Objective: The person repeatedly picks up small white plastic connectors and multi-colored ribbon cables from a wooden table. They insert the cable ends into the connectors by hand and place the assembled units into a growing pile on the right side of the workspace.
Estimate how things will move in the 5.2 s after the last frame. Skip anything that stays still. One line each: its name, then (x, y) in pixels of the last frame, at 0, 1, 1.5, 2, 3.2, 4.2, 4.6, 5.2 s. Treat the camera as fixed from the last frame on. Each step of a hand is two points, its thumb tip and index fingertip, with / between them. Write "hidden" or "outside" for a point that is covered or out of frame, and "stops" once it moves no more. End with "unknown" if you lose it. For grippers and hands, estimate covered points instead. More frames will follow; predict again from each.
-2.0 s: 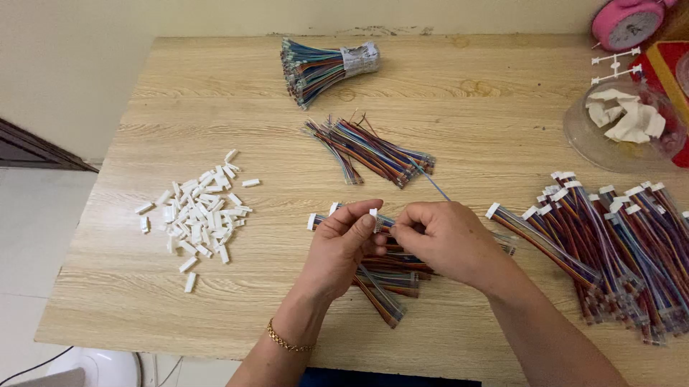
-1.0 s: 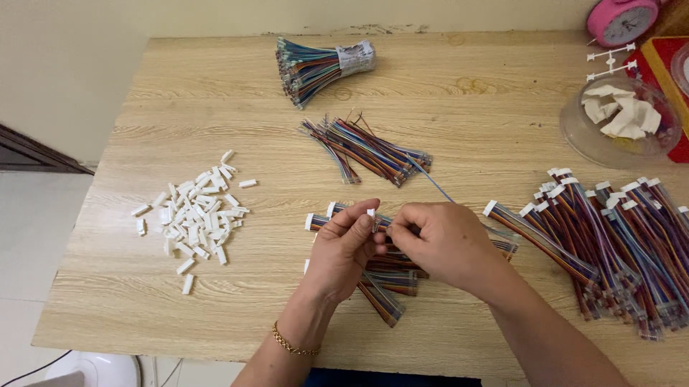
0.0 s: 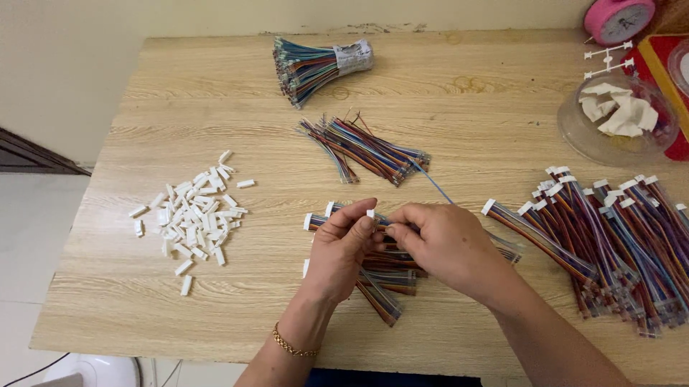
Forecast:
white plastic connector: (370, 216) (377, 220) (378, 219) (381, 215) (364, 216) (333, 214) (328, 207) (339, 214)
multi-colored ribbon cable: (444, 234) (447, 234) (446, 234) (446, 229) (430, 232) (393, 221) (383, 213) (393, 214)
left hand: (367, 221)/(372, 203) (375, 223)/(383, 227) (373, 223)/(381, 223) (378, 218)/(386, 220) (359, 221)/(367, 219) (331, 218)/(341, 215) (326, 211)/(335, 207) (342, 218)/(314, 196)
right hand: (391, 232)/(395, 228) (396, 230)/(403, 234) (394, 231)/(393, 230) (393, 227)/(393, 227) (372, 236)/(382, 234) (427, 207)/(425, 194) (426, 208)/(423, 211) (425, 206)/(428, 205)

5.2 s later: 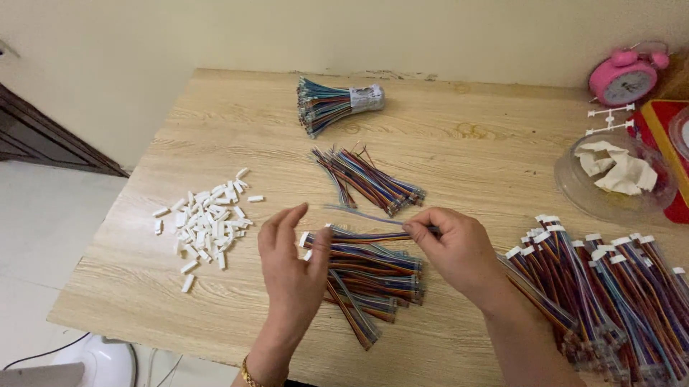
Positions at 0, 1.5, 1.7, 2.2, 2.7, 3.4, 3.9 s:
white plastic connector: (328, 227) hidden (307, 246) (346, 267) (348, 262) (349, 264) (357, 236)
multi-colored ribbon cable: (379, 233) (383, 252) (387, 246) (407, 246) (395, 250) (399, 254) (401, 247)
left hand: (325, 229)/(303, 207) (347, 255)/(347, 256) (332, 247)/(334, 246) (353, 242)/(351, 243) (341, 227)/(356, 232) (356, 236)/(360, 239) (353, 241)/(360, 242)
right hand: (409, 229)/(413, 228) (427, 239)/(429, 242) (448, 234)/(448, 241) (366, 245)/(368, 234) (374, 238)/(380, 239) (371, 239)/(372, 237) (372, 236)/(378, 235)

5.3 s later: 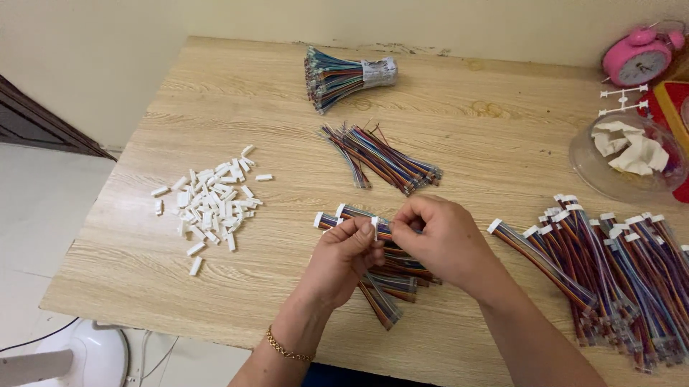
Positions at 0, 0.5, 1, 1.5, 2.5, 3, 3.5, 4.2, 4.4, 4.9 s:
white plastic connector: (375, 225) (375, 225) (377, 223) (381, 227) (375, 230) (356, 228) (339, 226) (323, 224) stops
multi-colored ribbon cable: (425, 236) (426, 238) (431, 238) (445, 242) (439, 244) (439, 247) (385, 234) (374, 231) stops
left hand: (368, 225)/(373, 229) (368, 226)/(373, 229) (373, 229)/(381, 223) (378, 233)/(386, 229) (372, 231)/(380, 231) (372, 239)/(376, 239) (332, 234)/(324, 218) (247, 284)/(248, 246) (259, 212)/(259, 194) (208, 288)/(208, 228)
right hand: (394, 228)/(402, 227) (394, 231)/(403, 229) (396, 228)/(403, 226) (397, 231)/(405, 227) (388, 237)/(395, 232) (382, 241)/(389, 239) (430, 172)/(439, 164) (403, 178)/(412, 167) (402, 180)/(411, 169) (401, 175)/(410, 163)

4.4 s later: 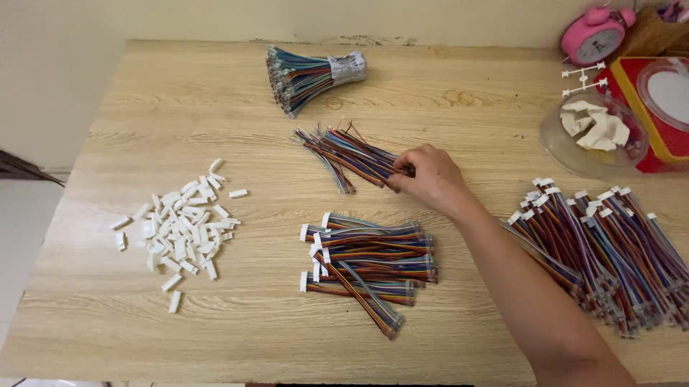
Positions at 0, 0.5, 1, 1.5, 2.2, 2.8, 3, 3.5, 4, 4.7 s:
multi-colored ribbon cable: hidden (366, 156) (366, 156) (371, 155) (362, 139) (335, 225) (331, 225) (330, 228) (335, 226) (365, 225)
left hand: (244, 236)/(241, 216) (217, 385)/(208, 309) (318, 276)/(314, 238) (354, 195)/(357, 186) (387, 191)/(388, 182) (371, 234)/(378, 223) (371, 236)/(380, 235) (372, 234)/(378, 242) (365, 230)/(373, 236) (298, 211)/(306, 213)
right hand: (391, 183)/(398, 170) (388, 177)/(395, 163) (395, 182)/(404, 159) (399, 178)/(401, 161) (421, 167)/(412, 159) (394, 231)/(394, 234) (392, 230)/(390, 232) (391, 230)/(389, 228) (397, 228)/(393, 229) (420, 222)/(417, 229)

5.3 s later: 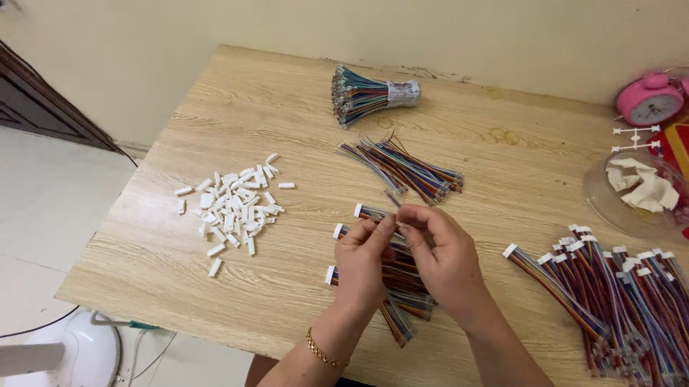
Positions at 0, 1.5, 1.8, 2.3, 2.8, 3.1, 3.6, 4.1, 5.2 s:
multi-colored ribbon cable: (415, 228) (427, 233) (429, 234) (438, 238) (433, 238) (433, 239) (441, 242) (435, 240) (432, 237)
left hand: (387, 218)/(386, 234) (396, 226)/(400, 228) (398, 228)/(397, 224) (396, 227)/(400, 227) (394, 229)/(401, 224) (391, 227)/(398, 227) (386, 225)/(398, 224) (382, 227)/(391, 225) (283, 193)/(286, 194)
right hand: (407, 227)/(403, 210) (414, 237)/(411, 238) (415, 236)/(412, 234) (412, 238)/(413, 238) (412, 238)/(409, 241) (412, 241)/(408, 244) (412, 239)/(413, 240) (400, 234)/(393, 230) (404, 233)/(400, 237)

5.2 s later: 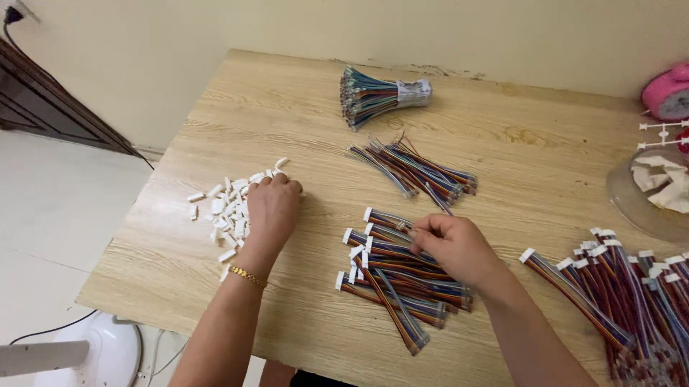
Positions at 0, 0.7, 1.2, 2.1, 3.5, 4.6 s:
multi-colored ribbon cable: (444, 236) (457, 246) (466, 256) stops
white plastic connector: hidden (390, 233) (393, 243) (396, 243) stops
left hand: (293, 193)/(296, 194) (385, 238)/(392, 227) (384, 239)/(392, 222) (387, 242)/(397, 227) (391, 246)/(398, 230) (392, 241)/(400, 224)
right hand: (414, 233)/(410, 237) (424, 245)/(423, 251) (415, 254)/(424, 263) (415, 260)/(426, 263) (419, 259)/(425, 264) (419, 253)/(425, 259)

